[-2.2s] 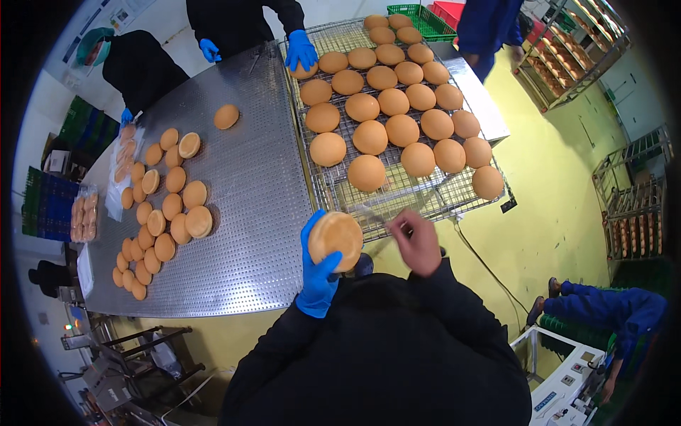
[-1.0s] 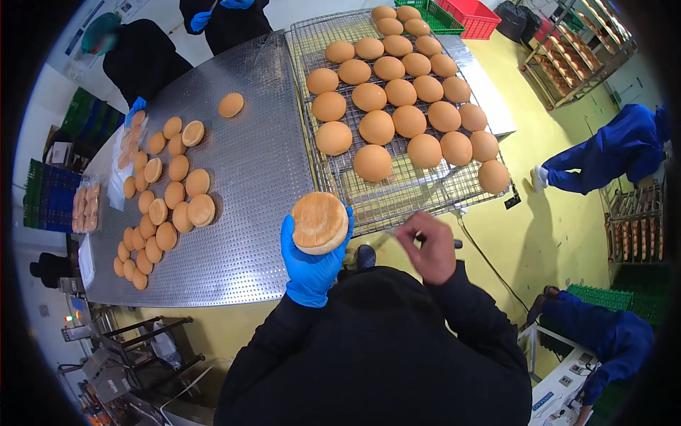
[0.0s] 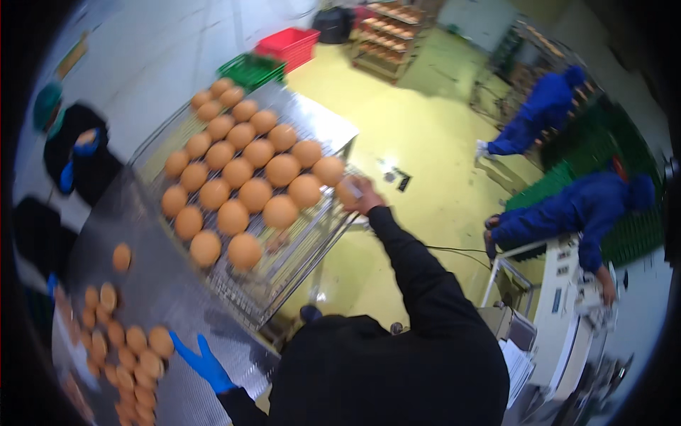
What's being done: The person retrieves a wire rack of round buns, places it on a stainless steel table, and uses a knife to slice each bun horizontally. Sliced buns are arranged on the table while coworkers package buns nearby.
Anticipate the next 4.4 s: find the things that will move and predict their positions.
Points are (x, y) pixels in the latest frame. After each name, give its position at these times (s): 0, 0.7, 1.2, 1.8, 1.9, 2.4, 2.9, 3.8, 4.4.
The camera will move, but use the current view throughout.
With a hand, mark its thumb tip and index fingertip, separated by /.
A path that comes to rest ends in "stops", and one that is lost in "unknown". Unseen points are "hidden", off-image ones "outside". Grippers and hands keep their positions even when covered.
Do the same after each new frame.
knife with black handle: (356, 191) (309, 279) (299, 272) (284, 304) (273, 319) (280, 314) (275, 307) (280, 316) (280, 299)
round golden bun: (349, 192) (282, 265) (282, 277) (219, 346) (221, 347) (224, 342) (228, 341) (225, 355) (218, 360)
left hand: (199, 338)/(173, 333) (294, 285)/(268, 257) (294, 283)/(270, 255) (217, 336)/(229, 310) (219, 335)/(228, 311) (221, 333)/(226, 312) (224, 331)/(235, 311) (222, 340)/(230, 318) (212, 344)/(217, 328)
right hand: (343, 207)/(355, 176) (302, 298)/(299, 290) (306, 284)/(303, 279) (288, 301)/(291, 302) (281, 310)/(284, 310) (282, 313)/(288, 310) (279, 312)/(284, 309) (278, 311)/(282, 308) (287, 302)/(294, 298)

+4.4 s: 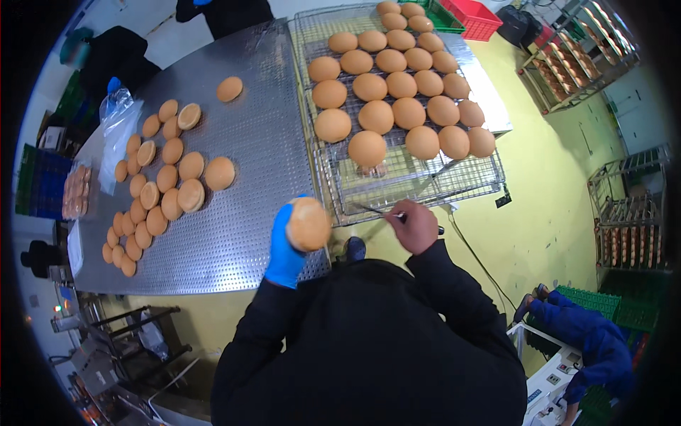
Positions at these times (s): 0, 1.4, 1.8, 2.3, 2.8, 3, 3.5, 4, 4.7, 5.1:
knife with black handle: (383, 213) (391, 218) (385, 212) (395, 216) (394, 219) (395, 216) (395, 215) (396, 213) (385, 218) (399, 215)
round golden bun: (308, 224) hidden hidden hidden hidden hidden hidden hidden hidden (213, 207)
round golden bun: (367, 148) (342, 201) (355, 200) (363, 198) (358, 199) (355, 199) (352, 201) (354, 202) (351, 200) (341, 200)
left hand: (285, 208)/(299, 198) (322, 182)/(340, 182) (332, 178)/(353, 181) (338, 177)/(360, 179) (335, 177)/(356, 179) (334, 178)/(355, 180) (334, 180)/(352, 183) (336, 180)/(355, 184) (331, 181)/(351, 183) (308, 188)/(340, 179)
right hand: (388, 220)/(395, 222) (384, 234)/(388, 222) (379, 231)/(384, 220) (382, 234)/(387, 221) (381, 234)/(386, 221) (382, 234)/(386, 221) (382, 232)/(385, 219) (382, 234)/(387, 221) (376, 245)/(379, 227) (402, 227)/(398, 222)

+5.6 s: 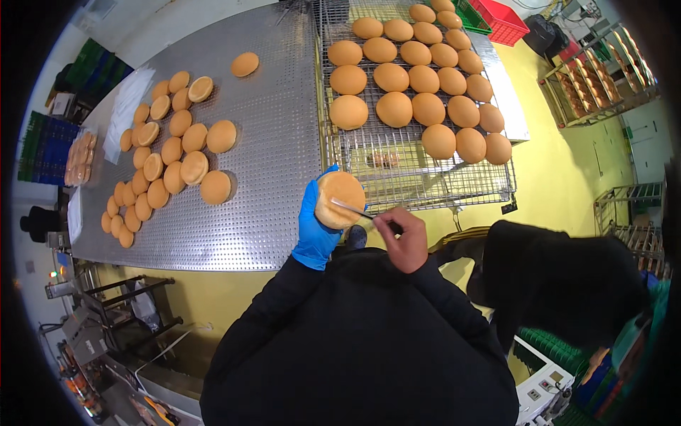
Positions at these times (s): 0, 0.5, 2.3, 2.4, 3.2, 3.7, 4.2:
knife with black handle: (370, 217) (346, 206) (425, 189) (430, 186) (360, 217) (371, 214) (381, 207)
round golden bun: (339, 199) (313, 201) (234, 206) stops
round golden bun: (438, 142) (438, 142) (355, 185) (346, 191) (321, 210) (323, 214) (317, 210)
left hand: (305, 184)/(336, 171) (288, 189)/(309, 174) (343, 168)/(360, 162) (316, 172)/(351, 165) (295, 197)/(312, 181) stops
right hand: (385, 215)/(386, 217) (351, 201)/(354, 201) (427, 198)/(428, 197) (432, 193)/(432, 195) (370, 207)/(379, 209) (375, 208)/(381, 209) (381, 218)/(388, 218)

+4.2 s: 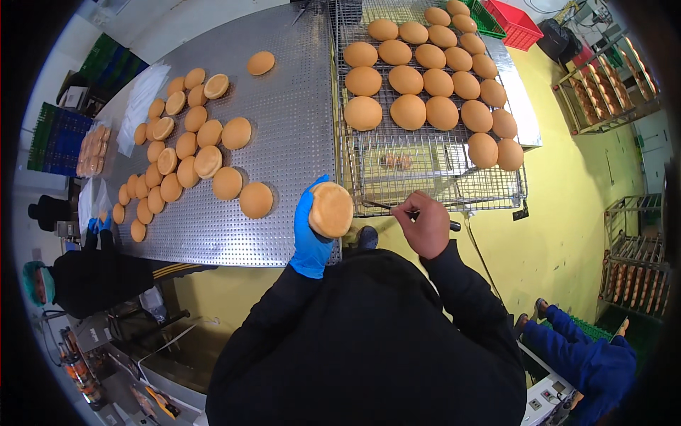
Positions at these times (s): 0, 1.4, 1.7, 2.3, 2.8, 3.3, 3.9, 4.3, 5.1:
knife with black handle: (394, 210) (455, 167) (430, 223) (429, 199) (382, 205) (389, 206) (387, 225) (400, 220) (406, 230)
round golden bun: (330, 210) (273, 213) stops
round golden bun: (482, 150) (420, 153) (372, 150) (368, 196) (331, 216) (342, 220) (333, 217) (331, 217) (339, 215)
left hand: (309, 197)/(325, 183) (353, 209)/(341, 180) (386, 180)/(374, 143) (376, 203)/(375, 176) (309, 205)/(334, 188) (350, 218)/(347, 196) (313, 201)/(330, 187) (307, 203)/(324, 187) (342, 211)/(340, 188)
right hand: (393, 220)/(400, 221) (447, 182)/(455, 165) (409, 228)/(411, 224) (433, 206)/(432, 206) (382, 216)/(386, 216) (389, 214)/(395, 215) (398, 220)/(405, 223) (402, 216)/(408, 219) (409, 225)/(415, 228)

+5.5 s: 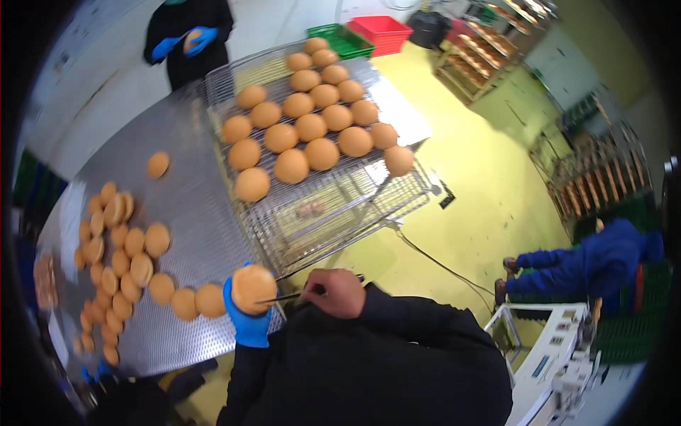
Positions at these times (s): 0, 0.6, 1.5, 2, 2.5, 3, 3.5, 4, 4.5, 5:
knife with black handle: (301, 295) (302, 273) (319, 266) (302, 269) (269, 283) (254, 305) (236, 303) (238, 309) (236, 306) (230, 310)
round golden bun: (162, 288) (162, 288) (162, 288) (162, 288) (168, 279) (175, 271) stops
round golden bun: (253, 289) (195, 264) (208, 264) (199, 265) stops
round golden bun: (109, 281) (109, 281) (109, 281) (109, 281) (109, 281) (109, 281) (109, 281) (109, 281) (112, 272) (136, 301)
left hand: (238, 286)/(244, 270) (205, 265)/(187, 250) (219, 259)/(195, 245) (234, 286)/(210, 274) (192, 284)/(170, 275) (134, 294)/(118, 289) (137, 295)/(120, 288) (144, 271)/(129, 260) (123, 269)/(109, 265) (134, 307)/(134, 287)
right hand: (312, 288)/(317, 285) (310, 276)/(315, 275) (325, 269)/(329, 272) (308, 272)/(312, 274) (272, 283)/(276, 286) (255, 305)/(259, 309) (240, 306)/(243, 309) (241, 311)/(245, 315) (239, 310)/(244, 313) (221, 318)/(225, 314)

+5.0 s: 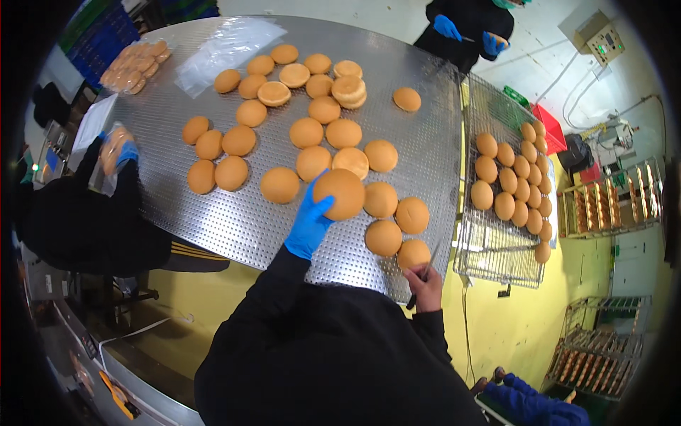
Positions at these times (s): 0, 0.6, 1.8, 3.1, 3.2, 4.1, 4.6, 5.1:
knife with black handle: (426, 272) (400, 271) (402, 282) (426, 279) (426, 278) (421, 276) (417, 273) (415, 275)
round golden bun: (339, 195) (373, 251) (363, 260) (353, 220) stops
round golden bun: (231, 173) (231, 173) (231, 173) (231, 173) (231, 173) (228, 170) (227, 170) (187, 174)
left hand: (330, 198)/(331, 176) (358, 224)/(385, 225) (359, 233)/(376, 238) (228, 134)/(210, 128) (228, 134)/(210, 128) (228, 143)/(212, 135) (232, 161)/(217, 156) (263, 153)/(254, 130)
right hand: (407, 271)/(411, 270) (404, 276)/(405, 270) (411, 278)/(422, 282) (428, 283)/(427, 288) (428, 282)/(428, 287) (423, 277)/(424, 283) (418, 278)/(418, 282) (416, 277)/(415, 283)

